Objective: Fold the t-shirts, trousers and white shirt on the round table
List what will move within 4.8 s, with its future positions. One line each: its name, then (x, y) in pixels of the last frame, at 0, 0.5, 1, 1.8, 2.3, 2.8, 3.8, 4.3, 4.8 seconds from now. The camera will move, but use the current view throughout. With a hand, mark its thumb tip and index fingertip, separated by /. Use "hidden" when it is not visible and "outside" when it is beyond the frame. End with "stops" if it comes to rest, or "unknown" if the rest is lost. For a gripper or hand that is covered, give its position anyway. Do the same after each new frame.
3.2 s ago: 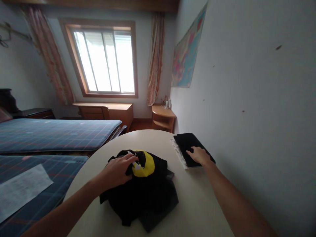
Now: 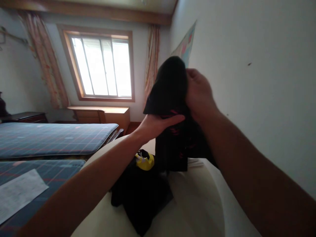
black t-shirt with red print: (173, 118) (149, 94) (138, 132) (140, 167) (143, 191) stops
white t-shirt: (172, 153) (172, 153) (172, 153) (181, 152) (178, 136) (172, 138) (181, 114) (154, 113) (149, 131)
left hand: (179, 115)/(169, 100) (146, 96)/(143, 96) unknown

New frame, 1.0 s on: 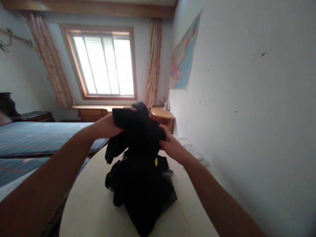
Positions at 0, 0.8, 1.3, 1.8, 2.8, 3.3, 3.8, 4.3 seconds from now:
black t-shirt with red print: (139, 130) (142, 167) (146, 192) stops
white t-shirt: (190, 147) (185, 151) (183, 135) (176, 137) (187, 110) (156, 110) (151, 130) (144, 164)
white long-sleeved shirt: hidden hidden (199, 159) (199, 159) (199, 159) (199, 159) (199, 159) (187, 152)
right hand: (157, 142)/(156, 127) (187, 149)/(185, 150) (207, 100)/(203, 105) (191, 106)/(197, 95) unknown

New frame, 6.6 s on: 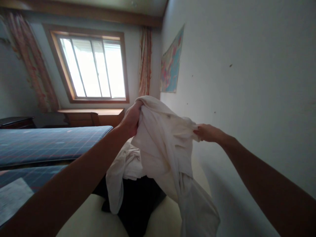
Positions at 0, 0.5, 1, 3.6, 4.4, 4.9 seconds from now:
white long-sleeved shirt: (170, 151) (191, 139) (163, 156) (150, 123) (125, 148) (137, 160)
left hand: (146, 97)/(152, 103) (176, 108)/(179, 111) (146, 106)/(149, 108) (145, 96)/(148, 95) (119, 128)/(123, 135) (131, 164)/(135, 143)

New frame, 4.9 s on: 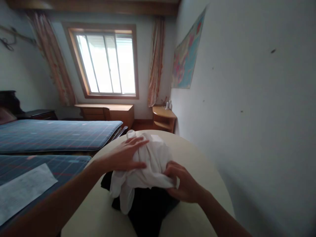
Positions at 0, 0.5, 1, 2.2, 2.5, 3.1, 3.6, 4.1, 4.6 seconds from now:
white t-shirt: (123, 188) (125, 208) (124, 162) hidden hidden hidden hidden hidden hidden
white long-sleeved shirt: (151, 161) (148, 168) (128, 139) (121, 134) stops
dark grey trousers: (174, 192) (173, 187) (148, 146) (143, 143) stops
left hand: (145, 165)/(148, 143) (143, 192)/(146, 164) (133, 150)/(130, 137) (142, 148)/(140, 139) (152, 173)/(154, 164) (153, 175)/(153, 165) unknown
right hand: (168, 187)/(167, 182) (162, 216)/(156, 195) (147, 156)/(141, 149) (161, 168)/(161, 161) (159, 173)/(160, 162) stops

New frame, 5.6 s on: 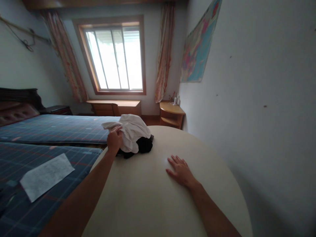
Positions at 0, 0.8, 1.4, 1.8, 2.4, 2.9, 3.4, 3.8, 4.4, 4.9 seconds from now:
white long-sleeved shirt: (130, 130) (141, 145) (156, 151) (165, 165) (163, 170) (163, 173) (169, 190) (168, 180) (169, 185) (171, 181)
left hand: (120, 131)/(123, 126) (166, 174)/(177, 171) (159, 170)/(157, 158) (167, 191)/(172, 173) (164, 182)/(169, 176) (145, 152)/(144, 153) (152, 178)/(159, 172) (136, 153)/(138, 151) (152, 170)/(154, 160) (151, 163)/(152, 166)
right hand: (167, 170)/(168, 159) (165, 172)/(164, 158) (186, 154)/(192, 150) (188, 154)/(194, 149) (178, 170)/(175, 162) (191, 153)/(188, 152) (180, 174)/(176, 160) (196, 155)/(195, 149) (183, 166)/(184, 161) (199, 157)/(197, 157)

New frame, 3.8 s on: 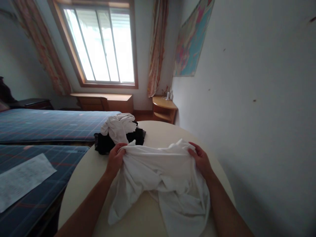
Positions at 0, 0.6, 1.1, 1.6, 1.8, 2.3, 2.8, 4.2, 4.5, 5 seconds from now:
white long-sleeved shirt: (160, 176) (162, 181) (163, 177) (162, 180) (163, 178) (163, 180) (163, 184) (161, 185) (168, 176) (164, 183)
left hand: (126, 151)/(128, 148) (143, 167)/(146, 156) (141, 161)/(143, 163) (143, 164)/(139, 151) (140, 164)/(136, 156) (145, 167)/(151, 170) (149, 184)/(154, 165) (137, 158)/(140, 155) (144, 165)/(145, 158) (139, 166)/(141, 161)
right hand: (188, 150)/(188, 144) (175, 161)/(177, 155) (191, 151)/(189, 151) (181, 158)/(182, 160) (192, 151)/(194, 153) (170, 160)/(167, 148) (168, 170)/(166, 166) (169, 166)/(169, 164) (181, 149)/(182, 146) (168, 169)/(168, 167)

